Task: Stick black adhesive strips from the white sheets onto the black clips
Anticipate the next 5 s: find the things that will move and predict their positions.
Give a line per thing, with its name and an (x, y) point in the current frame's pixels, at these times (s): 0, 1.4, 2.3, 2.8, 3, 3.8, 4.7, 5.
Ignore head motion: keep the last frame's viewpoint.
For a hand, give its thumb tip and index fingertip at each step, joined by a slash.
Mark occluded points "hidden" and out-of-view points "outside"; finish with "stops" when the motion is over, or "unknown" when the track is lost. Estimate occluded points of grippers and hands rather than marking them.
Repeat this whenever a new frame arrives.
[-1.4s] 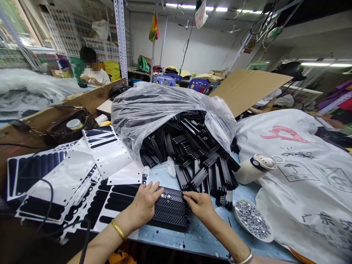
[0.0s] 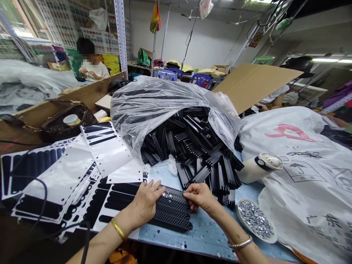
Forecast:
left hand: (151, 198)/(165, 188) (148, 200)/(162, 191) (148, 204)/(164, 194) (148, 205)/(164, 194) (148, 205)/(163, 194) (149, 205)/(163, 194) (145, 205)/(160, 193) (140, 203)/(156, 190)
right hand: (181, 193)/(185, 195) (185, 194)/(182, 194) (190, 201)/(188, 207) (186, 202)/(185, 208) (186, 201)/(185, 204) (184, 198)/(189, 204) stops

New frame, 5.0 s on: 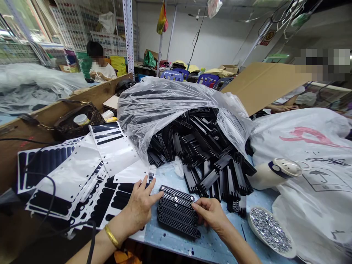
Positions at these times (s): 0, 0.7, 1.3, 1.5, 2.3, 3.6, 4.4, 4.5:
left hand: (146, 205)/(162, 193) (148, 205)/(164, 196) (142, 207)/(162, 195) (140, 203)/(161, 193) (146, 202)/(164, 194) (146, 204)/(163, 193) (155, 196)/(163, 196) (157, 194)/(163, 197)

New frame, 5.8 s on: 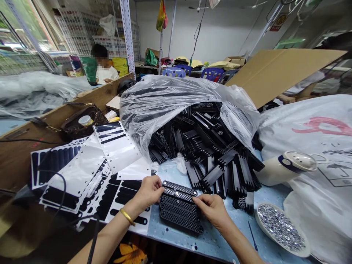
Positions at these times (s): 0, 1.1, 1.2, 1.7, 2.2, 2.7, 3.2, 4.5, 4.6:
left hand: (163, 189)/(161, 189) (163, 187)/(164, 192) (163, 187)/(164, 191) (163, 187)/(162, 189) (166, 189)/(162, 189) (163, 189)/(165, 193) (173, 190)/(174, 195) (159, 219)/(165, 198) (158, 216)/(166, 201)
right hand: (193, 197)/(195, 209) (193, 197)/(196, 209) (193, 197)/(196, 209) (192, 197)/(196, 209) (193, 197)/(196, 209) (196, 194)/(199, 208) (182, 195)/(174, 193) (193, 226)/(193, 208) (192, 224)/(192, 207)

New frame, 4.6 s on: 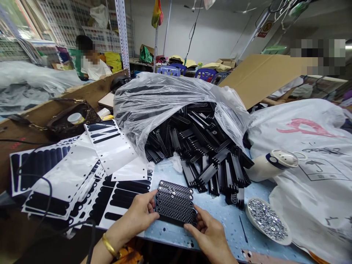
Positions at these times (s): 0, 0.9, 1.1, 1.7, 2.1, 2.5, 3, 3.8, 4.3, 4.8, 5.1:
left hand: (155, 216)/(162, 200) (166, 187)/(166, 193) (164, 191)/(164, 199) (151, 203)/(162, 195) (148, 205)/(165, 196) (147, 207)/(165, 196) (145, 206)/(163, 194) (161, 194)/(165, 192) (166, 191)/(165, 197) (161, 202)/(162, 206) (156, 206)/(166, 200)
right hand: (188, 222)/(188, 205) (177, 191)/(170, 191) (179, 191)/(175, 193) (198, 210)/(186, 198) (200, 218)/(184, 200) (209, 227)/(188, 203) (206, 222)/(188, 204) (181, 199)/(176, 201) (186, 197)/(182, 200) (189, 208)/(184, 208) (200, 220)/(188, 207)

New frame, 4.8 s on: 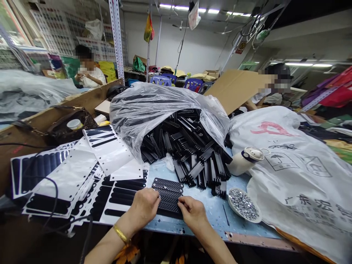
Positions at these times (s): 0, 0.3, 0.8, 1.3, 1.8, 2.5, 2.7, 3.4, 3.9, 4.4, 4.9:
left hand: (157, 197)/(158, 201) (152, 200)/(161, 194) (143, 211)/(159, 196) (142, 211)/(159, 196) (136, 210)/(155, 196) (144, 207)/(157, 198) (156, 191)/(161, 192) (152, 199)/(153, 206) (154, 205)/(155, 211) (146, 210)/(159, 202) (147, 213)/(160, 203)
right hand: (181, 200)/(176, 201) (190, 208)/(180, 199) (196, 224)/(179, 203) (197, 220)/(182, 205) (195, 218)/(182, 203) (191, 212)/(181, 205) (182, 197)/(176, 197) (182, 202)/(178, 204) (181, 211)/(177, 211) (190, 222)/(179, 206) (198, 236)/(181, 207)

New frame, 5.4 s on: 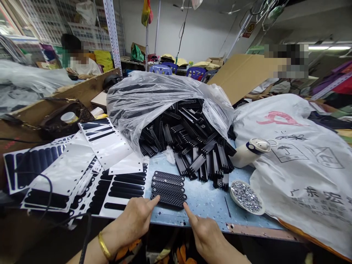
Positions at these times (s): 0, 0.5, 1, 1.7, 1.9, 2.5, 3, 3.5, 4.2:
left hand: (148, 207)/(161, 196) (144, 208)/(157, 197) (144, 209)/(157, 196) (142, 208)/(156, 197) (143, 207)/(155, 198) (150, 199)/(156, 202) (150, 200)/(154, 197) (154, 196)/(153, 199) (157, 195)/(151, 196)
right hand: (197, 226)/(182, 204) (194, 219)/(184, 201) (193, 218)/(186, 200) (179, 191)/(174, 190) (170, 181)/(167, 181) (247, 187)/(254, 200) (241, 193)/(244, 194) (168, 198)/(165, 194) (169, 201)/(163, 197)

